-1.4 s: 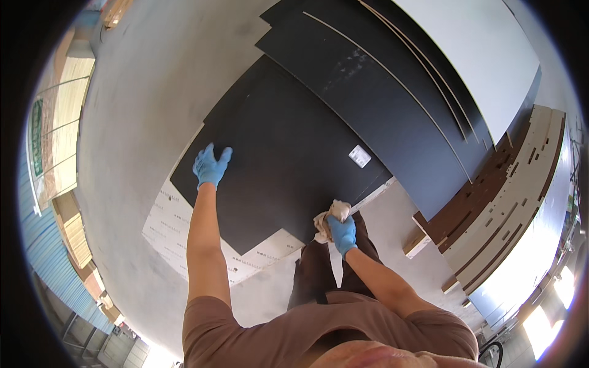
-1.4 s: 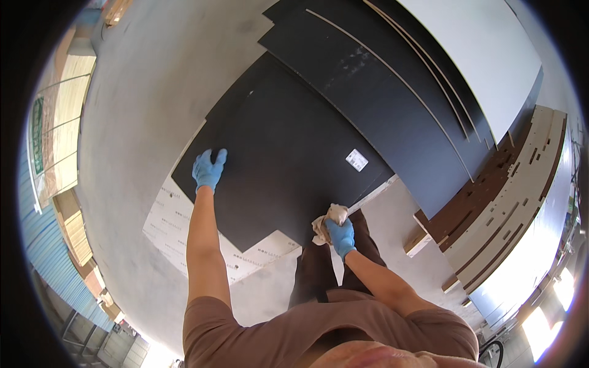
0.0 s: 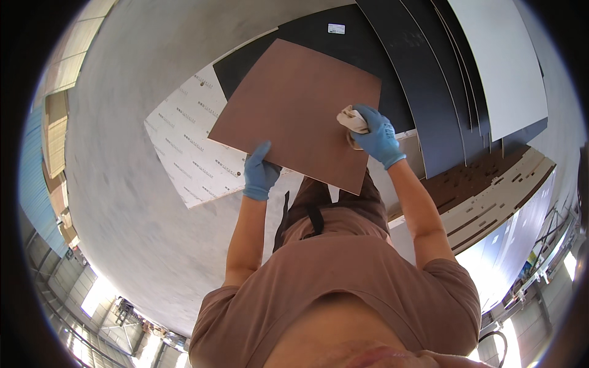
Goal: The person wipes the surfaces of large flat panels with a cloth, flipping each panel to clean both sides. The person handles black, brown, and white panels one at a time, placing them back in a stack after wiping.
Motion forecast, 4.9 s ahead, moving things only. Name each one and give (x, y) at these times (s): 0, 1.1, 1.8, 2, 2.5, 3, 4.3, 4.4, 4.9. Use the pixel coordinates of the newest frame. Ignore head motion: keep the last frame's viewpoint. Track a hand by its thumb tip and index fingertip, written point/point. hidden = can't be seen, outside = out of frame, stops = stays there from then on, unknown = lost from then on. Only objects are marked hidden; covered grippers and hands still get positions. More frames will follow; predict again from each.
beige wiping cloth: (352, 122) (326, 102) (440, 122) (386, 193) (447, 274) (452, 320) (438, 282) (437, 279) (435, 278)
square black and brown panel: (299, 110) (349, 88) (381, 152) (424, 173) (481, 241) (499, 270) (470, 252) stops
left hand: (264, 144)/(264, 129) (258, 120)/(262, 88) (288, 142)/(296, 103) (300, 134)/(313, 103) (465, 218)/(475, 185) (520, 328)/(526, 313) (483, 225)/(482, 218) (482, 224)/(480, 217) (481, 221)/(480, 209)
right hand: (353, 128)/(355, 110) (271, 128)/(264, 90) (392, 100)/(403, 86) (337, 216)/(346, 201) (444, 266)/(466, 276) (459, 307)/(465, 307) (452, 282)/(443, 280) (451, 279)/(442, 277) (448, 277)/(441, 275)

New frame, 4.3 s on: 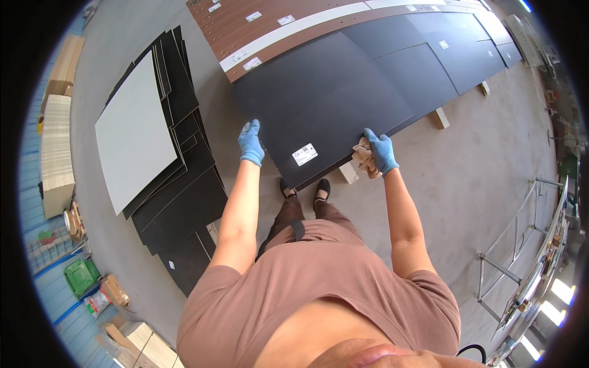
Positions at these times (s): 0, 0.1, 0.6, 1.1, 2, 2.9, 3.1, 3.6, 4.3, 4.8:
beige wiping cloth: (365, 157) (364, 157) (363, 159) (364, 163) (411, 118) (373, 79) (392, 117) (355, 178) stops
left hand: (256, 120)/(254, 120) (259, 119)/(256, 121) (257, 120)/(251, 121) (261, 124)/(252, 127) (222, 125)/(230, 119) (294, 179)/(285, 186) (294, 179)/(286, 186) (261, 117)/(246, 102) (269, 90)/(252, 74) (271, 92)/(254, 75)
right hand: (365, 129)/(368, 141) (363, 129)/(366, 141) (363, 132)/(365, 142) (363, 137)/(367, 148) (403, 90)/(404, 99) (367, 65)/(369, 72) (389, 97)/(391, 101) (359, 154)/(360, 161) (358, 155)/(360, 166) (358, 157)/(359, 167)

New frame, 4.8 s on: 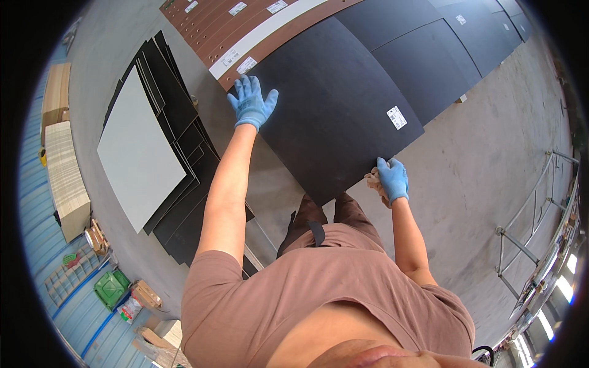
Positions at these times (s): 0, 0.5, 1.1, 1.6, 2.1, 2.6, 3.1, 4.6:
beige wiping cloth: (375, 183) (376, 181) (374, 182) (372, 181) (366, 175) (391, 214) (351, 233) (282, 199)
square black and brown panel: (327, 109) (326, 107) (327, 105) (332, 111) (336, 116) (311, 130) stops
long black and brown panel: (182, 239) (182, 239) (182, 239) (182, 239) (182, 239) (182, 239) (182, 239) (199, 298)
left hand: (275, 93)/(252, 76) (275, 91)/(253, 75) (316, 92)/(300, 56) (315, 91)/(299, 54) (308, 88)/(294, 51) (272, 123)/(236, 114) (274, 260)/(262, 266) (244, 268)/(239, 276)
right hand: (381, 160)/(383, 168) (379, 158)/(382, 166) (379, 159)/(383, 169) (378, 159)/(381, 165) (374, 157)/(376, 164) (379, 193)/(378, 195) (331, 224)/(335, 222) (262, 191)/(268, 190)

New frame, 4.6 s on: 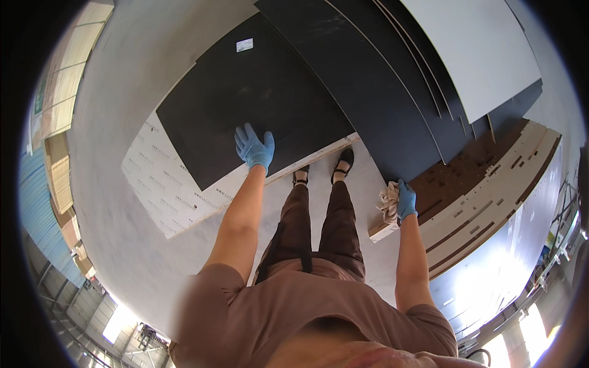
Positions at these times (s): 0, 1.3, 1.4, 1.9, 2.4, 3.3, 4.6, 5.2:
beige wiping cloth: (389, 202) (370, 211) (367, 212) (352, 185) (305, 123) (200, 232) (378, 89) (416, 221)
long black and brown panel: (253, 106) (229, 160) (225, 164) (160, 166) (209, 280) (217, 277) (149, 228) (203, 191)
left hand: (269, 134)/(248, 122) (237, 205)/(228, 191) (229, 213)/(220, 195) (107, 189)/(108, 184) (118, 265)/(123, 246) unknown
right hand: (400, 179)/(395, 181) (364, 191)/(360, 192) (361, 192)/(358, 193) (368, 178)/(357, 179) (301, 279)/(308, 262) (173, 320)/(158, 337) (390, 102)/(384, 105) (434, 267)/(436, 251)

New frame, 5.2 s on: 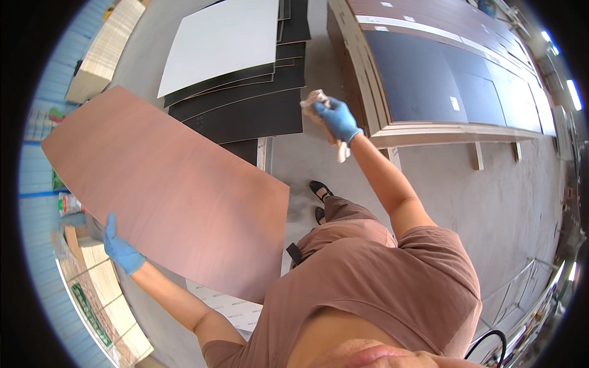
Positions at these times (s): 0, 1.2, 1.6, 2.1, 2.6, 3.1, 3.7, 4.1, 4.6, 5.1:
beige wiping cloth: (320, 115) (420, 92) stops
long black and brown panel: (179, 193) (550, 146) (546, 141) (546, 158) (539, 126) (525, 107) (521, 107) (522, 107) (526, 108) (514, 104)
left hand: (110, 218)/(110, 209) (557, 176)/(570, 168) (543, 175)/(553, 172) (533, 179)/(542, 178) (537, 147)/(542, 145) (526, 127)/(530, 124) (518, 129)/(523, 125) (519, 130)/(523, 124) (524, 131)/(524, 122) (508, 117)/(505, 101)
right hand: (314, 100)/(314, 99) (574, 179)/(570, 161) (552, 191)/(554, 188) (545, 191)/(547, 190) (545, 155)/(545, 153) (529, 131)/(530, 132) (526, 130)/(524, 130) (529, 128)/(526, 136) (534, 135)/(533, 140) (535, 128)/(538, 129)

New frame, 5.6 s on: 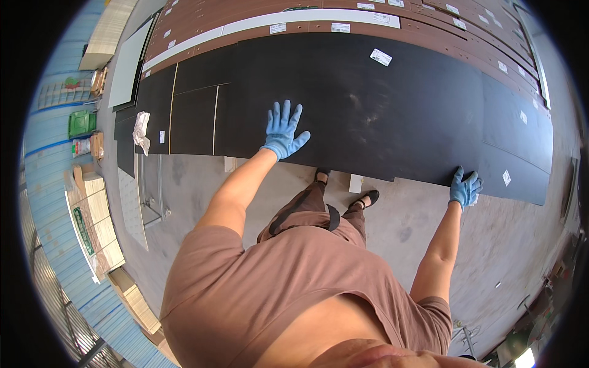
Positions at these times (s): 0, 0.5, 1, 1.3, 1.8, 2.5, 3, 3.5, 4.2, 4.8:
long black and brown panel: (359, 106) (360, 105) (352, 107) (343, 106) (335, 105) (316, 92) stops
right hand: (460, 168)/(477, 173) (462, 167)/(479, 171) (368, 170)/(374, 144) (343, 171)/(343, 142) (344, 167)/(344, 138) (348, 160)/(351, 130) (208, 199)/(203, 185) (164, 180)/(162, 172) (140, 178)/(137, 165) (132, 163)/(136, 156)

